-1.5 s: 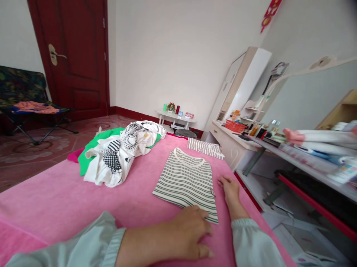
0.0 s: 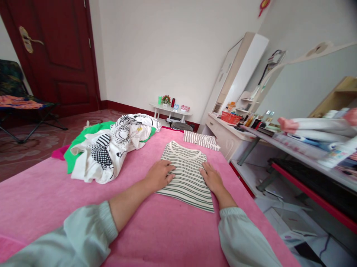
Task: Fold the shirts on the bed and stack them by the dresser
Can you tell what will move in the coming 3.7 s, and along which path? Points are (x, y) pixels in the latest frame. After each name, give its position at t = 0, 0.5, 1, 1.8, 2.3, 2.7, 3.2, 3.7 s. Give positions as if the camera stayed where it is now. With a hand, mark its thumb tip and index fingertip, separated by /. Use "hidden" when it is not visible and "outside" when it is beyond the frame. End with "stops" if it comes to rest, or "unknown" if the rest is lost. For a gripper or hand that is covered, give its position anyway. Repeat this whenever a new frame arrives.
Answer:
cream shirt with green stripes: (186, 175) (186, 175) (187, 176) (185, 175) (185, 174) (183, 175) (183, 175) (198, 179)
left hand: (174, 175)/(176, 168) (173, 175)/(176, 169) (174, 174)/(176, 169) (173, 174)/(176, 168) (173, 173)/(176, 168) (168, 170)/(168, 162) (165, 173)/(161, 169) (187, 168)/(194, 157)
right hand: (201, 169)/(202, 163) (202, 167)/(207, 161) (210, 162)/(206, 159) (205, 156)/(204, 156) (204, 159)/(203, 154) (201, 171)/(201, 165) (200, 176)/(207, 166) (200, 171)/(200, 164)

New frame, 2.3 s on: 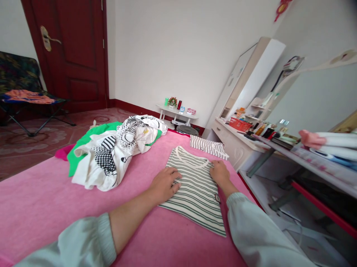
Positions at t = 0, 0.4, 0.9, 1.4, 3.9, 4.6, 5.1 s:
cream shirt with green stripes: (194, 188) (192, 189) (192, 189) (211, 197) (188, 154) (184, 164) (186, 167)
left hand: (180, 184)/(183, 178) (174, 179)/(174, 170) (171, 183)/(166, 178) (196, 180)/(204, 168) (174, 149)/(167, 141) (181, 160)/(183, 157) (181, 159)/(183, 157)
right hand: (212, 168)/(211, 163) (209, 183)/(210, 176) (209, 188)/(216, 177) (209, 183)/(209, 175) (195, 153)/(192, 153) unknown

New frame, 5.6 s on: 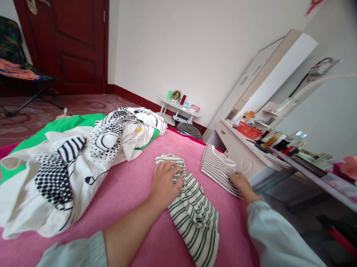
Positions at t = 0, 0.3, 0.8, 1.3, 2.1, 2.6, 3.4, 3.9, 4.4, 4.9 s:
cream shirt with green stripes: (191, 206) (192, 204) (191, 203) (191, 206) (184, 228) (190, 222) (203, 220) (267, 166) (221, 160) (223, 163)
white shirt with thin dark stripes: (220, 168) (216, 165) (216, 162) (219, 164) (230, 172) stops
left hand: (180, 176)/(184, 172) (181, 176)/(184, 172) (180, 176)/(184, 172) (181, 176)/(184, 172) (190, 191)/(181, 169) (169, 175)/(169, 162) (185, 169)/(191, 171) (187, 180)/(190, 175) (190, 181)/(191, 176) (191, 181)/(191, 177)
right hand: (229, 171)/(235, 172) (225, 168)/(230, 166) (228, 167)/(225, 162) unknown

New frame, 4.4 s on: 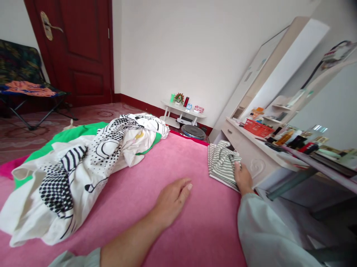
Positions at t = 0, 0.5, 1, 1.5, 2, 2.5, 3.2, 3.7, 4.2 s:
cream shirt with green stripes: (226, 162) (228, 164) (226, 165) (225, 165) (231, 167) (232, 166) (231, 167) stops
left hand: (191, 185)/(193, 180) (191, 186)/(193, 182) (191, 186)/(193, 182) (191, 187)/(193, 183) (191, 187)/(193, 184) (191, 187)/(194, 185) (191, 190)/(192, 184) (188, 193)/(192, 186) (188, 194)/(193, 187)
right hand: (234, 163)/(238, 162) (238, 167)/(244, 166) (215, 154)/(218, 145) (216, 150)/(219, 145) (211, 162)/(216, 159) (215, 166)/(214, 170) (255, 184)/(257, 187) (238, 163)/(244, 156) (213, 164)/(217, 160)

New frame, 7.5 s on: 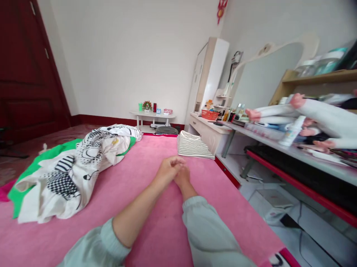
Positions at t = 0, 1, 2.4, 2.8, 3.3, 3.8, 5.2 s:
left hand: (182, 166)/(186, 163) (163, 162)/(165, 159) (164, 161)/(165, 161) (164, 161)/(166, 160) (163, 161)/(166, 161) (164, 161)/(166, 162) (164, 179)/(165, 170)

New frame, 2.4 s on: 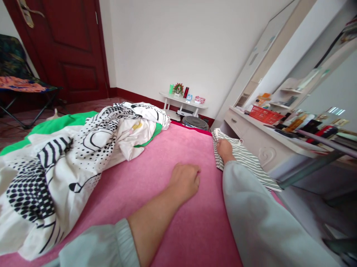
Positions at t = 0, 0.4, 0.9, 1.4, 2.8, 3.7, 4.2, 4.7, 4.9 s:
white shirt with black dots and checks: (56, 172) (56, 172) (56, 172) (56, 172) (56, 172) (56, 172) (51, 170) hidden outside
left hand: (199, 175)/(200, 174) (198, 176)/(201, 174) (198, 175)/(201, 175) (198, 176)/(200, 177) (199, 218)/(199, 195) (154, 176)/(161, 155) (102, 158)/(95, 138) unknown
right hand: (219, 142)/(218, 142) (219, 147)/(222, 144) (220, 155)/(218, 158) (223, 162)/(225, 154) (208, 199)/(208, 186) (207, 195)/(207, 183) (208, 196)/(207, 183) (233, 200)/(205, 186) (226, 218)/(217, 193)

